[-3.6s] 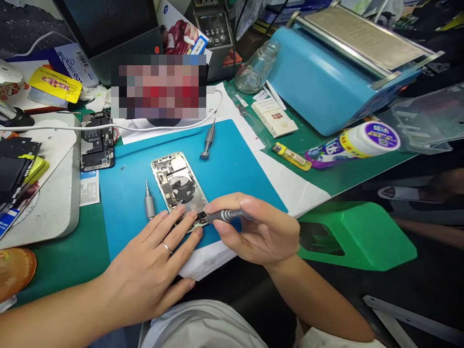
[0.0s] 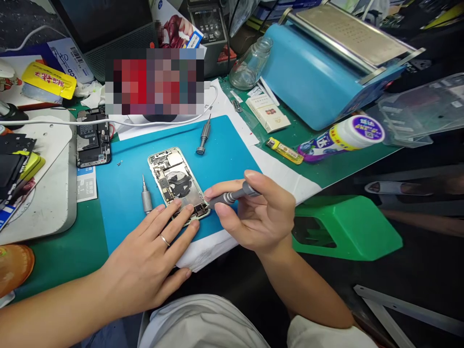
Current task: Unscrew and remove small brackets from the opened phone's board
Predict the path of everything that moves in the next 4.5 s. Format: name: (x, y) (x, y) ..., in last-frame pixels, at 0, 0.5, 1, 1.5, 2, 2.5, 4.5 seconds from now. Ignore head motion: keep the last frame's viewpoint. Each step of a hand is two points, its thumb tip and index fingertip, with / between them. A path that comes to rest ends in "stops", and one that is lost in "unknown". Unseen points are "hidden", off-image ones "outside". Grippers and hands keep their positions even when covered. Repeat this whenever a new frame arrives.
silver precision screwdriver: (233, 194) (234, 192) (231, 190) (232, 190) (234, 187) (232, 183) (276, 196)
left hand: (188, 266)/(201, 224) (188, 266)/(200, 224) (188, 266)/(200, 223) (187, 267)/(200, 224) (189, 268)/(202, 224) (196, 272)/(209, 224) (185, 256)/(190, 210)
right hand: (215, 206)/(250, 175) (216, 203)/(252, 172) (212, 201)/(250, 170) (213, 200)/(251, 171) (212, 201)/(253, 164) (212, 197)/(249, 158) (241, 195)/(232, 182)

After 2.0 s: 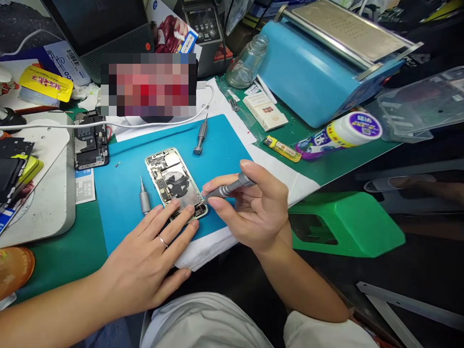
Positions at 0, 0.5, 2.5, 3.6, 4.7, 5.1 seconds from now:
silver precision screwdriver: (228, 188) (227, 183) (270, 196) (221, 221) (233, 180) (233, 193)
small black phone bracket module: hidden hidden (197, 201) (197, 208) (210, 176) (211, 180)
left hand: (188, 268)/(200, 224) (195, 272)/(207, 224) (184, 256)/(187, 211) (184, 261)/(196, 221) (183, 258)/(193, 236) (184, 255)/(193, 237)
right hand: (208, 202)/(244, 165) (208, 197)/(241, 159) (237, 195)/(227, 182) (221, 205)/(198, 210) (227, 176)/(214, 175) (233, 180)/(217, 184)

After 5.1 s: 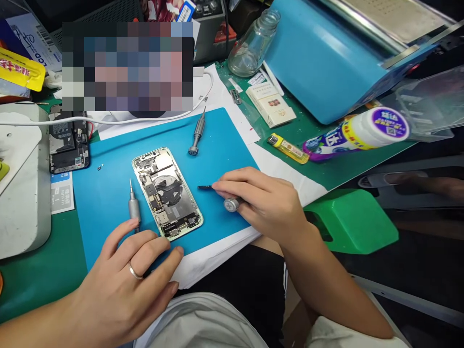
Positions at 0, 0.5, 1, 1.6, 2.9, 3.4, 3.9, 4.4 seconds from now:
silver precision screwdriver: (231, 203) (243, 204) (226, 247) (226, 247) (217, 228) (255, 238) (218, 151) hidden
left hand: (174, 275)/(184, 254) (173, 274)/(187, 253) (174, 277)/(186, 256) (172, 279)/(186, 259) (173, 276)/(175, 243) (178, 324)/(202, 296) outside/(221, 316) outside/(217, 318)
right hand: (231, 187)/(213, 191) (226, 191)/(217, 188) (207, 232)/(198, 220) (208, 231)/(199, 222) (197, 223)/(198, 205) (234, 257)/(222, 223) (209, 163)/(211, 154) (207, 158)/(200, 151)

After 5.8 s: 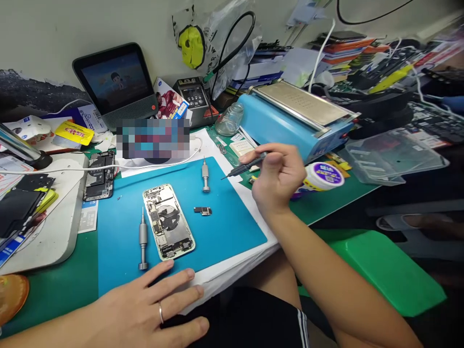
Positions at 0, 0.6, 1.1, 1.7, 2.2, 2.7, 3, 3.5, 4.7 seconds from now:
dark gray precision screwdriver: (246, 166) (230, 166) (231, 166) (227, 215) (183, 246) (176, 250) (174, 248) (173, 246) (170, 242)
left hand: (159, 346)/(209, 325) outside/(205, 322) outside/(203, 315) outside/(197, 318) outside/(193, 319) outside/(194, 317) stops
right hand: (274, 156)/(254, 154) (220, 172)/(224, 149) (222, 173)/(228, 147) (214, 219)/(240, 197) (184, 247)/(182, 237) (180, 252)/(172, 241) (179, 252)/(170, 240) (179, 249)/(169, 239) (176, 248)/(166, 236)

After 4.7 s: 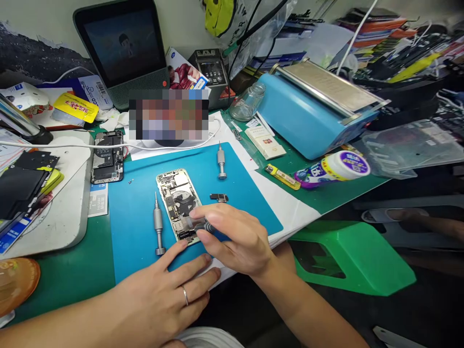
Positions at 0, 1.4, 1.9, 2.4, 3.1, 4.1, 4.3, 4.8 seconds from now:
dark gray precision screwdriver: (203, 225) (218, 218) (281, 189) (279, 186) (273, 186) (268, 195) (268, 196) (261, 206)
right hand: (201, 232)/(202, 219) (212, 228)/(236, 201) (252, 195)/(305, 167) (246, 192)/(287, 167) (244, 193)/(284, 169) (249, 196)/(304, 170) (246, 198)/(295, 175) (239, 209)/(291, 190)

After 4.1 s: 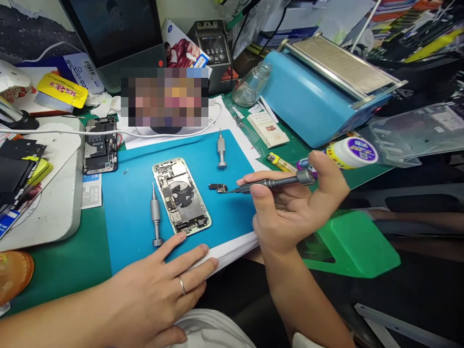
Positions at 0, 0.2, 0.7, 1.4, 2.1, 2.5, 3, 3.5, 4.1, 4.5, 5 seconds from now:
silver precision screwdriver: (221, 150) (221, 150) (221, 150) (221, 150) (221, 150) (221, 150) (221, 150) (222, 148) (245, 173) (205, 225) (200, 230)
dark gray precision screwdriver: (274, 183) (273, 184) (268, 195) (273, 201) (272, 172) (281, 174) (246, 160) (230, 155) stops
left hand: (196, 339)/(208, 285) (197, 339)/(208, 285) (197, 339)/(207, 285) (197, 333)/(205, 282) (199, 330)/(203, 289) (194, 330)/(205, 293) (204, 315)/(208, 282) (199, 326)/(207, 281) (197, 327)/(207, 287) (192, 312)/(204, 285) (187, 314)/(203, 285)
right hand: (249, 185)/(313, 155) (246, 187)/(302, 161) (237, 199)/(296, 178) (239, 202)/(277, 184) (257, 183)/(290, 155) (262, 183)/(314, 158) (252, 161)/(234, 162) (241, 150)/(221, 150) (226, 186)/(234, 159) (203, 230)/(208, 210) (201, 238)/(203, 219)

